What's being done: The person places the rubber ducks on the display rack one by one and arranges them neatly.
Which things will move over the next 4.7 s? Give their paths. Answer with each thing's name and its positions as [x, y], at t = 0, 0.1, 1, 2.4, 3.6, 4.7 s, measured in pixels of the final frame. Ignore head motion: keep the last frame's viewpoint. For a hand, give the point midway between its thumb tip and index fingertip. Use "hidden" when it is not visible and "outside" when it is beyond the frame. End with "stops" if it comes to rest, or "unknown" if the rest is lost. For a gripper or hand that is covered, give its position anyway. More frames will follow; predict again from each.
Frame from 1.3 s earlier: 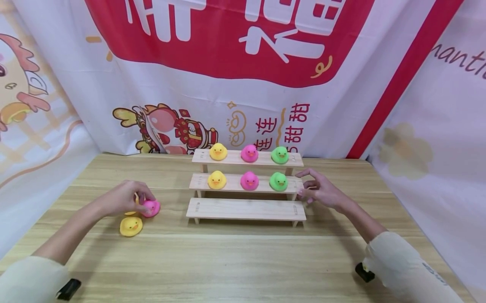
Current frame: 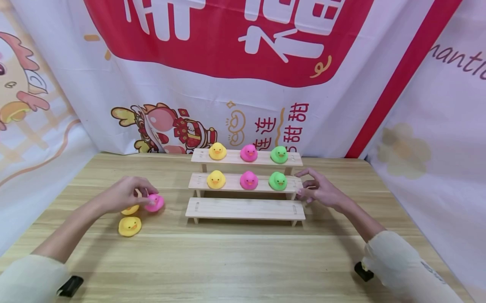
pink rubber duck: [154, 203] [155, 202] [163, 200] [178, 203] [211, 206] [245, 206]
left hand: [153, 199] [154, 198] [163, 199] [177, 203] [210, 204] [246, 205]

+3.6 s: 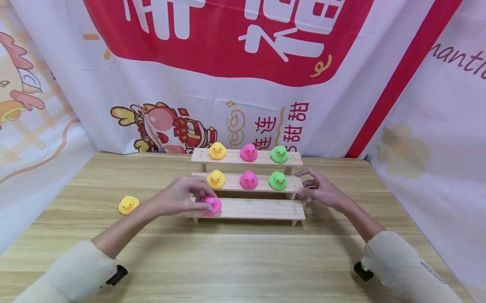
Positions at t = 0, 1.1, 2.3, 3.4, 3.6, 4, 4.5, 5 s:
pink rubber duck: [211, 206] [245, 206] [278, 210] stops
left hand: [210, 204] [246, 205] [280, 212] [282, 210] [282, 209] [282, 209] [275, 208] [253, 209]

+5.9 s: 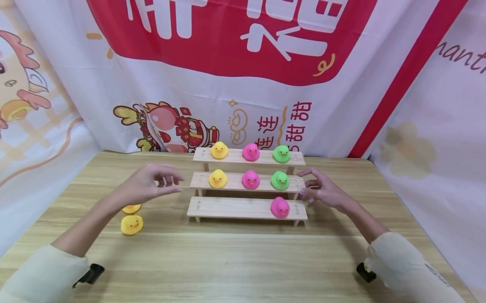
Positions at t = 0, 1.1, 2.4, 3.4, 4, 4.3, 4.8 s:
yellow rubber duck: [131, 208] [132, 204] [148, 195] [174, 194] [181, 197] [185, 201] [195, 204]
left hand: [180, 187] [138, 198] [150, 195] [172, 194] [179, 197] [183, 200] [193, 202]

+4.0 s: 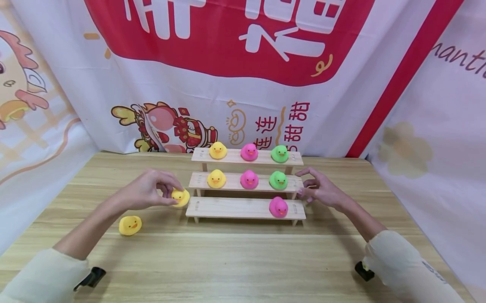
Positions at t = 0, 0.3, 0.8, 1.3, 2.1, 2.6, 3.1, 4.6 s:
yellow rubber duck: [179, 198] [184, 201] [194, 204] [209, 204] [235, 204] [247, 207] stops
left hand: [178, 198] [182, 201] [192, 202] [207, 203] [233, 203] [246, 207] [248, 207] [236, 208]

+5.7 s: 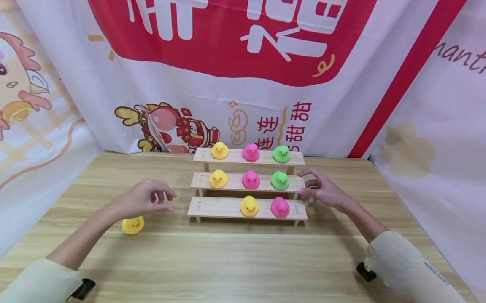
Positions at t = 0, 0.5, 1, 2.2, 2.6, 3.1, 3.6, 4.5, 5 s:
yellow rubber duck: [133, 225] [133, 225] [133, 224] [141, 210] [147, 206] [159, 202] [173, 204] [195, 201] [208, 202]
left hand: [172, 204] [145, 211] [135, 221] [141, 212] [148, 206] [158, 204] [172, 203] [195, 200] [207, 201]

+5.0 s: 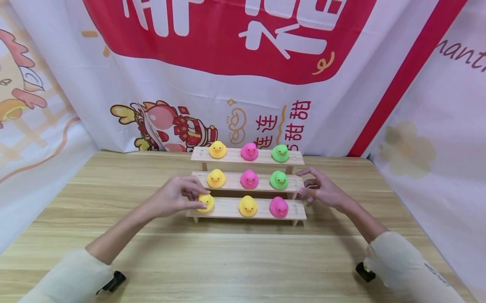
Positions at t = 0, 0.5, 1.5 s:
yellow rubber duck: [205, 203] [216, 205] [216, 205]
left hand: [205, 202] [215, 205] [215, 205]

